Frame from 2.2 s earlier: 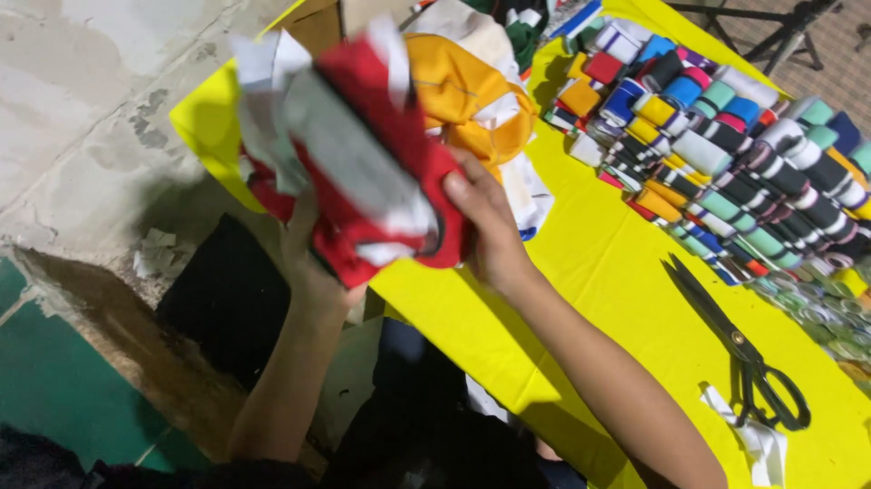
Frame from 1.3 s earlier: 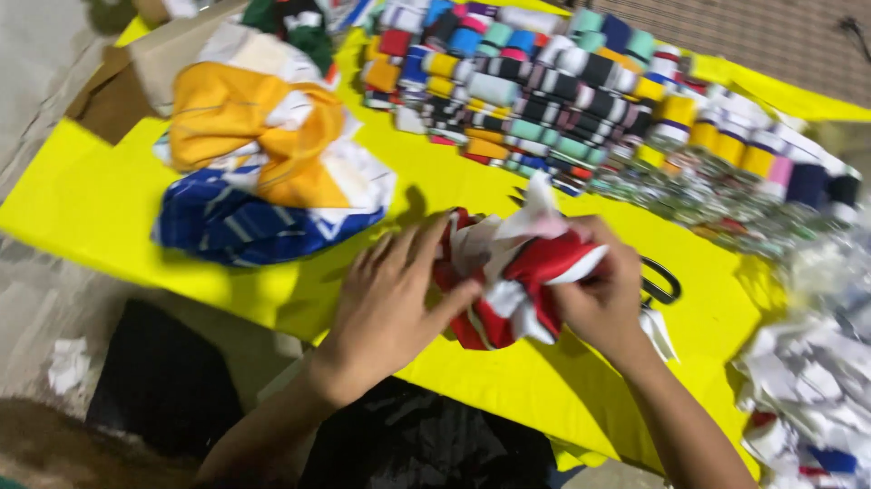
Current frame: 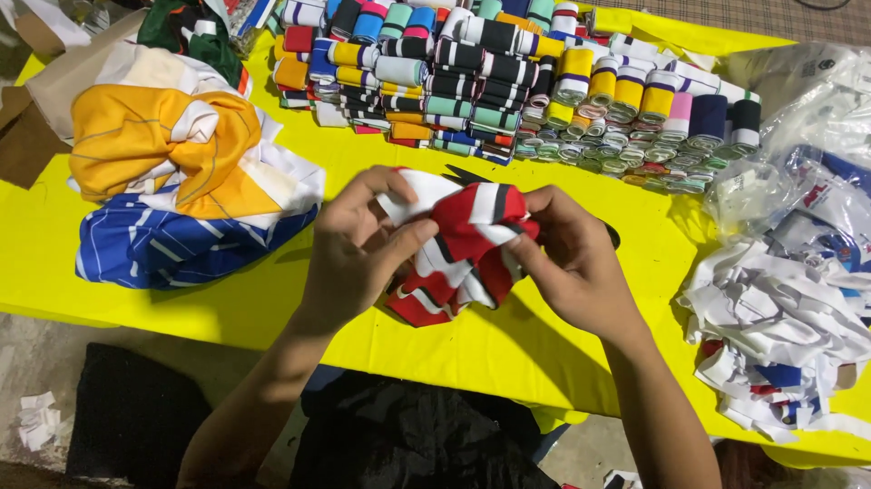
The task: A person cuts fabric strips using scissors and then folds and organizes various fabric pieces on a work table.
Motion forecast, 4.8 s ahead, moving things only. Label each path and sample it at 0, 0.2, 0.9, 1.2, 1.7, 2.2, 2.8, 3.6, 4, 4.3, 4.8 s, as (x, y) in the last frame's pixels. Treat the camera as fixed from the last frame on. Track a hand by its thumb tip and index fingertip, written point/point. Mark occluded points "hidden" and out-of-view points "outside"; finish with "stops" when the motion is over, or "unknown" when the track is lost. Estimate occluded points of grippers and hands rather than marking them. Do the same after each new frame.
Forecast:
red, white and black striped fabric: (452, 244) (465, 248) (458, 274) (471, 268) (465, 251) (496, 268) (537, 259) (490, 266) (468, 290) stops
left hand: (430, 236)/(417, 205) (455, 259)/(430, 154) (440, 253)/(442, 226) (453, 278)/(448, 273) (437, 288)/(438, 223) (402, 311)/(409, 245) (338, 276)/(324, 217) (357, 233)/(364, 219) (450, 283)/(461, 248) (450, 254)/(469, 259) (458, 288)/(468, 262)
right hand: (510, 236)/(504, 225) (508, 244)/(537, 244) (496, 238)/(519, 252) (534, 239)/(559, 229) (534, 249)/(524, 237) (615, 234)/(603, 262) (764, 229)/(754, 237) (691, 225)/(675, 184) (470, 269)/(468, 241) (492, 250)/(472, 258) (481, 254)/(471, 245)

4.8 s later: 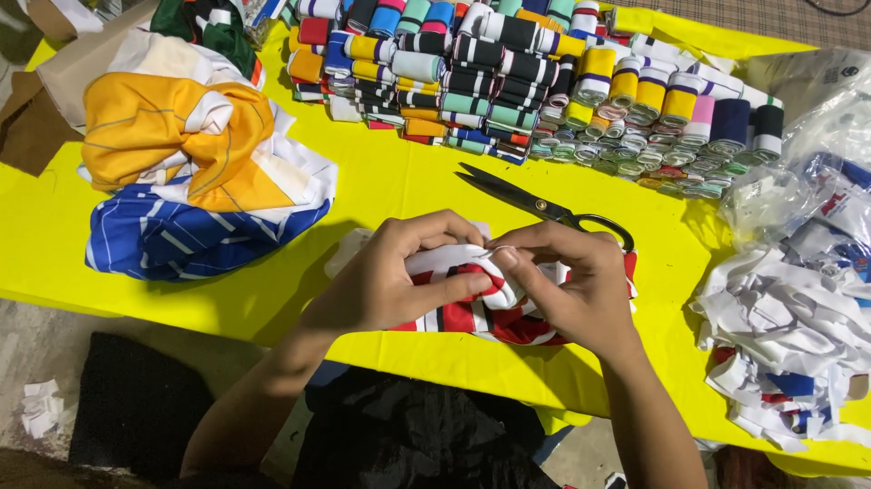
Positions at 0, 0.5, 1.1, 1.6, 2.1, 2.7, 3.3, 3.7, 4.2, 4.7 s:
red, white and black striped fabric: (487, 292) (484, 288) (487, 280) (489, 272) (492, 259) (523, 244) (510, 250) (513, 262) (505, 254) (503, 252)
left hand: (480, 288)/(489, 262) (474, 242)/(490, 252) (431, 287)/(441, 271) (411, 231)/(409, 240) (401, 197)/(403, 190) (467, 264)/(436, 173) (452, 216)/(409, 126) (487, 274)/(435, 164) (447, 237)/(446, 262) (428, 204)/(420, 181)
right hand: (502, 254)/(491, 244) (491, 262)/(487, 246) (605, 204)/(574, 226) (565, 237)/(572, 275) (556, 258)/(569, 278) (605, 219)/(586, 194) (470, 272)/(486, 254) (519, 216)/(526, 243) (492, 260)/(518, 234) (501, 310)/(515, 302)

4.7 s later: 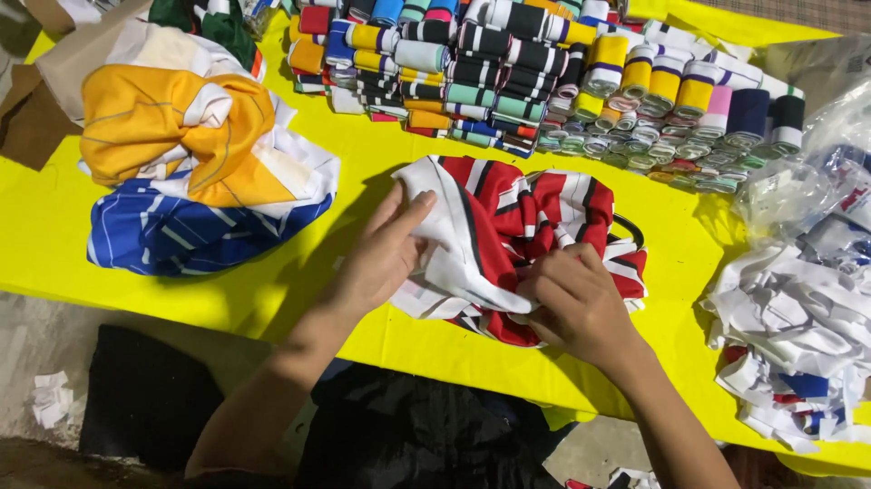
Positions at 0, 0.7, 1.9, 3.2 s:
red, white and black striped fabric: (512, 247) (515, 245) (519, 247) (483, 244)
left hand: (435, 197)/(427, 173) (441, 201)/(393, 148) (469, 223)/(479, 211) (355, 197)/(352, 166)
right hand: (509, 306)/(523, 298) (519, 261)/(517, 280) (530, 241)/(519, 268) (554, 290)/(570, 257)

